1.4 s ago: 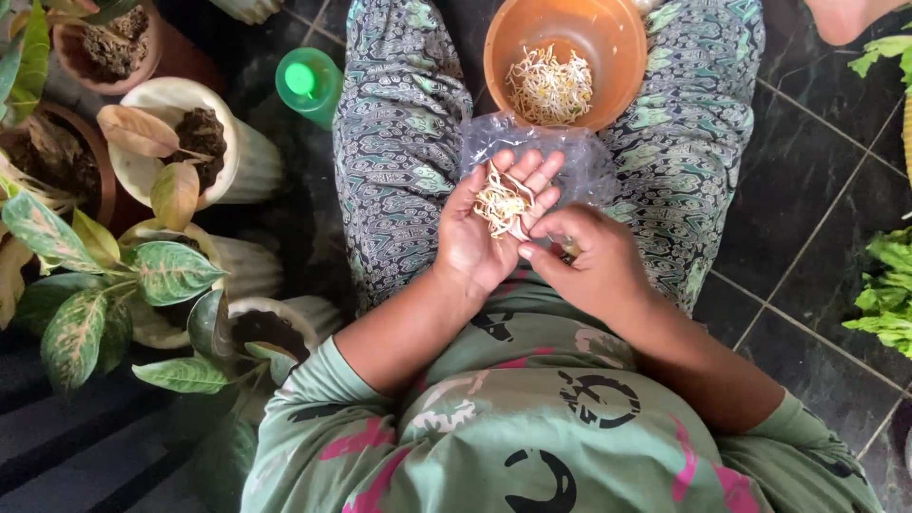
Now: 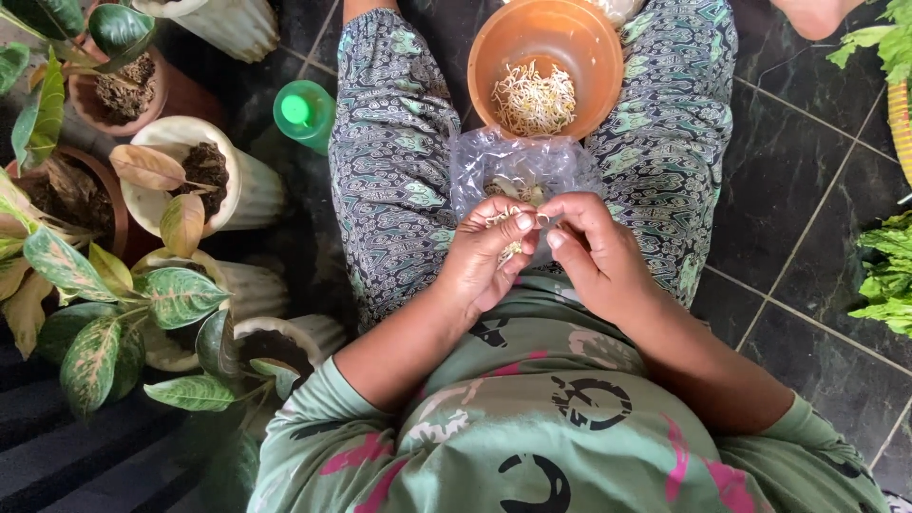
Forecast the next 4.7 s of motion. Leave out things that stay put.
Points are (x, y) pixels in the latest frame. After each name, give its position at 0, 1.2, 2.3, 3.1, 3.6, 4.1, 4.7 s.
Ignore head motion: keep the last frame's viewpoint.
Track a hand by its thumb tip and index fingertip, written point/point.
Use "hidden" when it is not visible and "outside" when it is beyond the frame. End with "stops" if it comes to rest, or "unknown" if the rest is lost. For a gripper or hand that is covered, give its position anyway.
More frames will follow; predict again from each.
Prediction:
small knife with wooden handle: (551, 228) (572, 219) (556, 227) (600, 192) (553, 232) (551, 227) (589, 213)
left hand: (530, 218)/(527, 212) (519, 209)/(528, 210) (500, 209)/(539, 180) (545, 235)/(551, 215) (539, 226)/(537, 217) (539, 224)/(537, 218) (527, 217)/(523, 210)
right hand: (552, 229)/(541, 204) (550, 224)/(547, 206) (533, 239)/(523, 211) (564, 203)/(563, 196) (563, 224)/(548, 205) (561, 214)/(545, 189) (562, 229)/(562, 194)

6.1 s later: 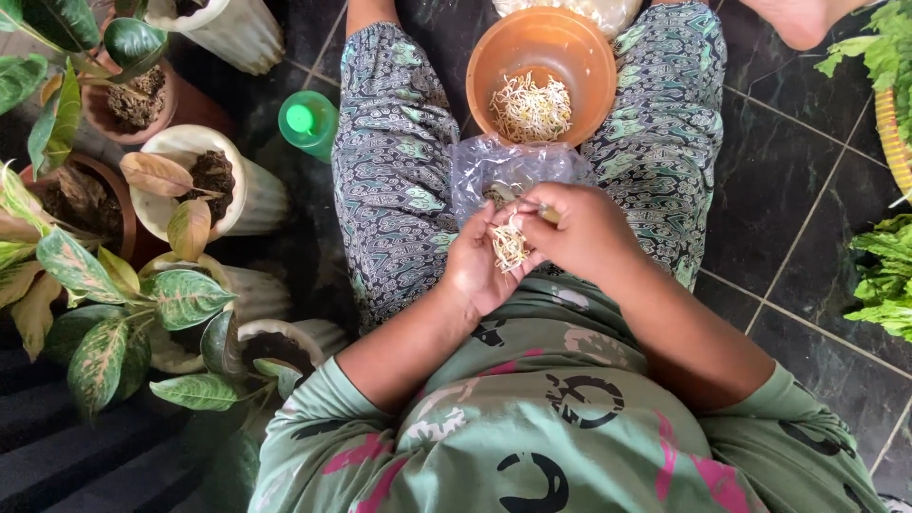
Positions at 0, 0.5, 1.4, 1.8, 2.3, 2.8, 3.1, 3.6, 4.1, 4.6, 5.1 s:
handful of bean sprouts: (509, 244) (507, 253) (502, 247) (505, 243) (505, 240) (496, 235) (512, 253) (513, 252) (510, 250) (514, 254) (513, 263)
small knife with wooden handle: (546, 212) (576, 204) (539, 227) hidden hidden hidden (568, 215) (601, 104) (564, 220) (579, 218) (582, 219)
left hand: (488, 203)/(533, 203) (524, 216)/(529, 211) (513, 216)/(506, 210) (517, 212)/(510, 209) (518, 209)/(510, 204) (503, 205)/(500, 201) (531, 223)/(529, 222) (503, 205)/(559, 219) (491, 200)/(545, 215) (527, 224)/(542, 221) (540, 235)/(543, 233)
right hand: (528, 221)/(521, 218) (546, 213)/(546, 209) (535, 235)/(526, 210) (538, 220)/(531, 202) (542, 216)/(535, 196) (545, 223)/(532, 212) (538, 225)/(525, 210) (576, 106)/(568, 74) (543, 233)/(528, 211) (556, 234)/(551, 227) (561, 235)/(558, 228)

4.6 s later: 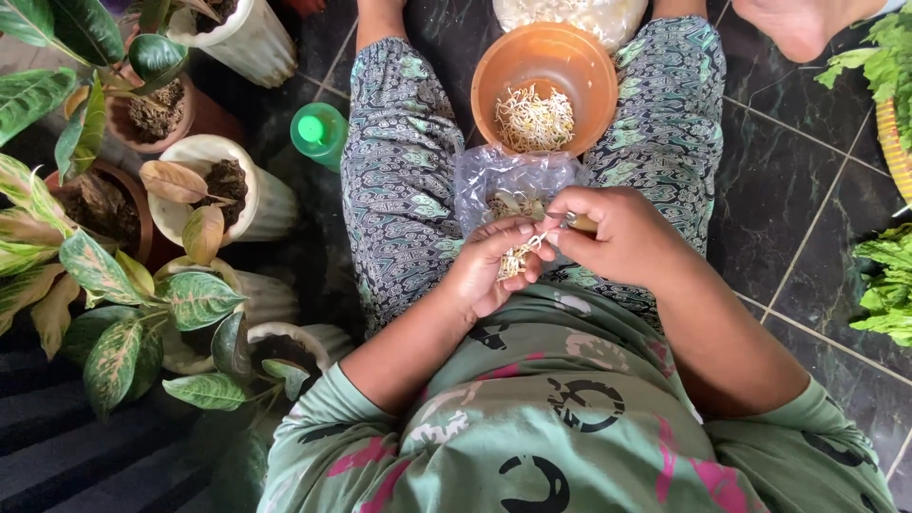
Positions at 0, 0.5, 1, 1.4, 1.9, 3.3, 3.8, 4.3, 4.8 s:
small knife with wooden handle: (579, 222) (581, 223) (601, 211) (588, 217) (571, 227) (551, 230) (550, 232) (549, 227) hidden
single bean sprout: (539, 239) (546, 247) (552, 225) (540, 218) (529, 216) (540, 216) (539, 213) (536, 217) hidden
left hand: (528, 228)/(543, 226) (541, 239)/(544, 237) (513, 217)/(530, 221) (531, 229)/(535, 221) (528, 224)/(529, 218) (536, 231)/(540, 231) (538, 233)/(537, 229) (533, 227)/(530, 225) (529, 216)/(516, 224)
right hand: (556, 238)/(550, 230) (560, 239)/(558, 231) (575, 219)/(572, 219) (560, 223)/(559, 218) (546, 239)/(545, 230) (563, 230)/(546, 209) (560, 236)/(542, 212) (544, 235)/(536, 215) (579, 135)/(564, 126)

